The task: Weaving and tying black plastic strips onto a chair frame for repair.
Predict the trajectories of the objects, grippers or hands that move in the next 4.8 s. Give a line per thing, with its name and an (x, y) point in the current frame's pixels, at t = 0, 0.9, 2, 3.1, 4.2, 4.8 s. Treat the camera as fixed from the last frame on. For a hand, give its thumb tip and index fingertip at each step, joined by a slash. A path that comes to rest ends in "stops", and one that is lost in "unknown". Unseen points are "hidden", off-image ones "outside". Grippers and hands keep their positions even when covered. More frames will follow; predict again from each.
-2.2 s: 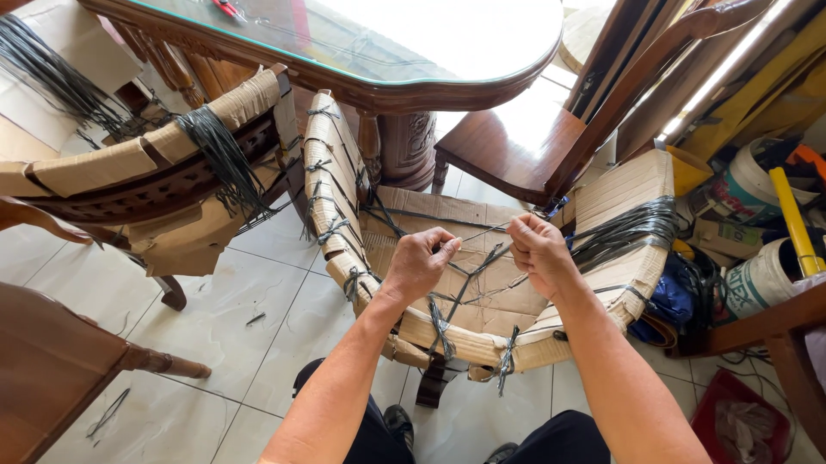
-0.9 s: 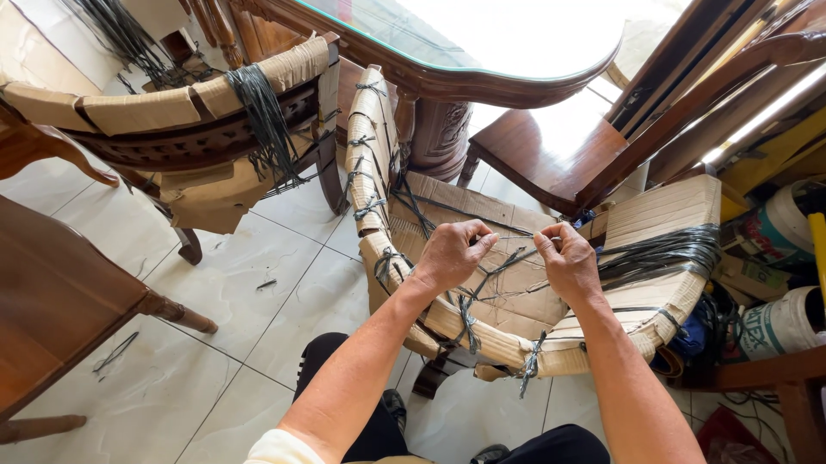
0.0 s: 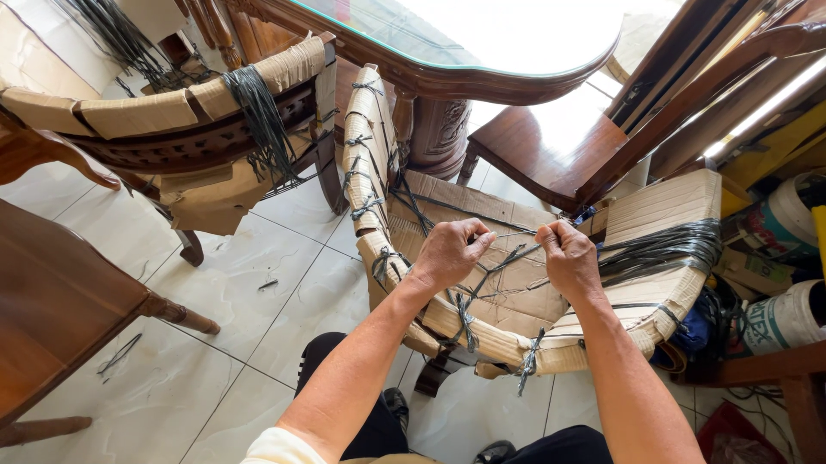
black plastic strip: (515, 233) (546, 216) (516, 369) (660, 370) (672, 332) (685, 341)
left hand: (489, 237)/(493, 244) (534, 212)/(528, 218) (511, 331)/(499, 327) (681, 286)/(664, 292) (649, 330)/(655, 329) (660, 335)/(661, 335)
right hand: (541, 230)/(536, 241) (566, 212)/(560, 223) (523, 365)/(515, 363) (679, 389)/(662, 392) (695, 351)/(674, 359) (699, 354)/(698, 373)

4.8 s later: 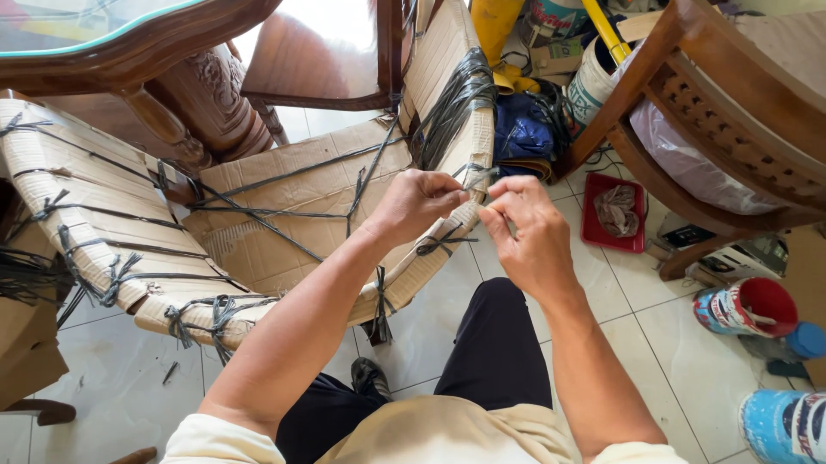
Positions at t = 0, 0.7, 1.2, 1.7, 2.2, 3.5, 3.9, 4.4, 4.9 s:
black plastic strip: (475, 196) (460, 195) (462, 200) (458, 203) (448, 204) (469, 218) (478, 218) (475, 213) (475, 207)
left hand: (463, 200)/(466, 197) (465, 201)/(458, 223) (461, 196)/(459, 216) (459, 195)/(456, 212) (458, 188)/(456, 209) (435, 209)/(432, 211) (462, 189)/(463, 199) (472, 229)/(476, 218) (475, 212)/(470, 209)
right hand: (479, 206)/(490, 220) (466, 209)/(460, 182) (473, 196)/(483, 219) (463, 206)/(470, 209) (449, 208)/(451, 205) (488, 230)/(489, 245) (495, 228)/(489, 241) (484, 206)/(484, 213) (474, 212)/(477, 210)

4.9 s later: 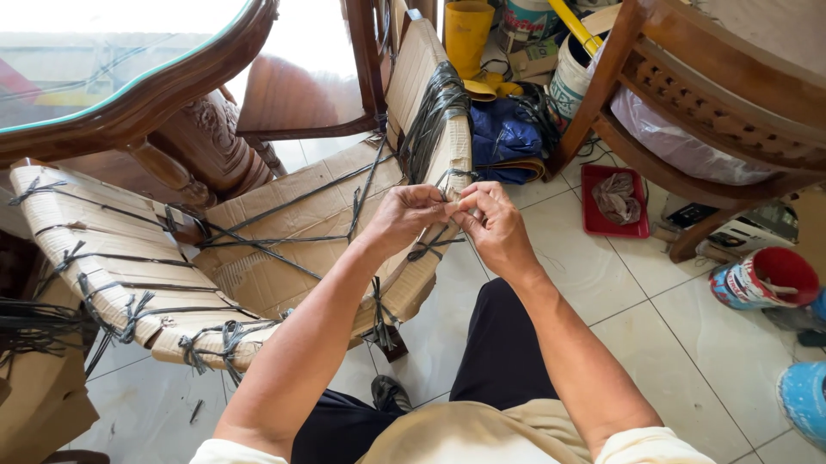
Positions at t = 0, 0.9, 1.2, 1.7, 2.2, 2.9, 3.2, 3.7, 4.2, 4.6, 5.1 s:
black plastic strip: (450, 206) (446, 217) (446, 219) (445, 215) (441, 214) (455, 227) stops
left hand: (455, 211)/(451, 209) (435, 217)/(439, 201) (435, 209)/(450, 192) (438, 208)/(437, 208) (430, 212)/(431, 208) (407, 267)/(384, 235) (407, 278)/(393, 258) (413, 276)/(401, 257) stops
right hand: (453, 211)/(456, 209) (454, 228)/(454, 233) (454, 218)/(449, 229) (449, 213)/(436, 208) (457, 211)/(452, 207) (508, 177)/(498, 164) (495, 118)/(489, 90) (497, 70)/(490, 67) (499, 123)/(493, 94) (495, 107)/(489, 103) (479, 116)/(478, 110)

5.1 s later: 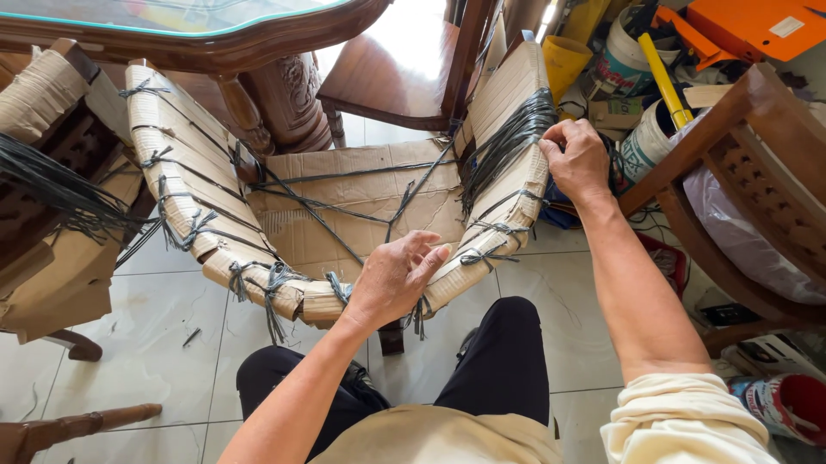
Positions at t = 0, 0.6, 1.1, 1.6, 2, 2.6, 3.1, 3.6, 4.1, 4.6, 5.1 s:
black plastic strip: hidden hidden (520, 130) (517, 124) (437, 147) (307, 192) (261, 214) (259, 163) (150, 175) (315, 173) (303, 233)
left hand: (446, 250)/(438, 239) (447, 250)/(438, 237) (447, 248)/(439, 236) (436, 224)/(423, 190) (377, 149)/(385, 177) (70, 282)/(80, 291) outside outside (142, 162)/(145, 161) (112, 183)/(126, 186) (197, 210)/(200, 216)
right hand: (544, 144)/(545, 139) (523, 142)/(521, 128) (522, 145)/(526, 145) (530, 112)/(528, 116) (491, 144)/(494, 147) (495, 116)/(500, 130) (526, 85)/(523, 106) (500, 13)/(494, 40) (155, 172)/(149, 140) (287, 111)/(283, 122) (258, 200)/(254, 204)

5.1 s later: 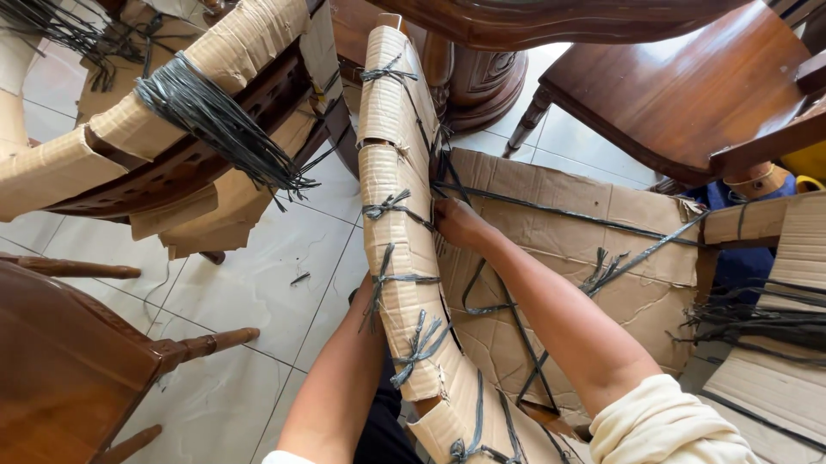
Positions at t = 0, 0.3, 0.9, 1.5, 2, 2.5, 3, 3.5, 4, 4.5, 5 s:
black plastic strip: (472, 277) (470, 258) (419, 192) (357, 180) (371, 172) (352, 177) (353, 170) (338, 189) (336, 180) (356, 177) (367, 180)
left hand: (370, 210)/(368, 212) (380, 203)/(369, 202) (332, 156)/(333, 161) (369, 185)/(378, 190) (355, 162)/(357, 180) (344, 151)/(344, 169) (344, 157)/(351, 160) (342, 147)/(348, 171) (319, 146)/(322, 134) (353, 184)/(347, 172) (327, 200)/(321, 217)
right hand: (436, 219)/(427, 219) (438, 213)/(430, 220) (449, 178)/(452, 193) (351, 175)/(358, 161) (396, 157)/(391, 160) (361, 171)/(356, 162) (363, 149)/(369, 156) (340, 203)/(332, 180) (348, 196)/(343, 197) (354, 180)/(353, 181) (417, 176)/(417, 189)

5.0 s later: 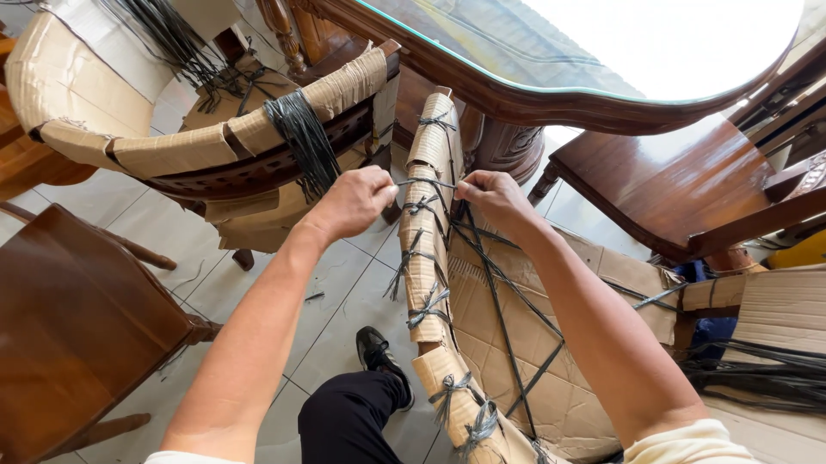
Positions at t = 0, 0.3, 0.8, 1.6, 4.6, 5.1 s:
black plastic strip: (425, 182) (439, 173) (426, 154) (418, 156) (496, 192) (496, 192)
left hand: (395, 189)/(386, 202) (415, 159)/(417, 171) (431, 175)/(428, 173) (412, 171)/(396, 149) unknown
right hand: (461, 187)/(458, 198) (487, 164)/(484, 174) (433, 146)/(421, 139) (419, 168)/(422, 167) (635, 342)/(633, 332) (599, 329)/(600, 322)

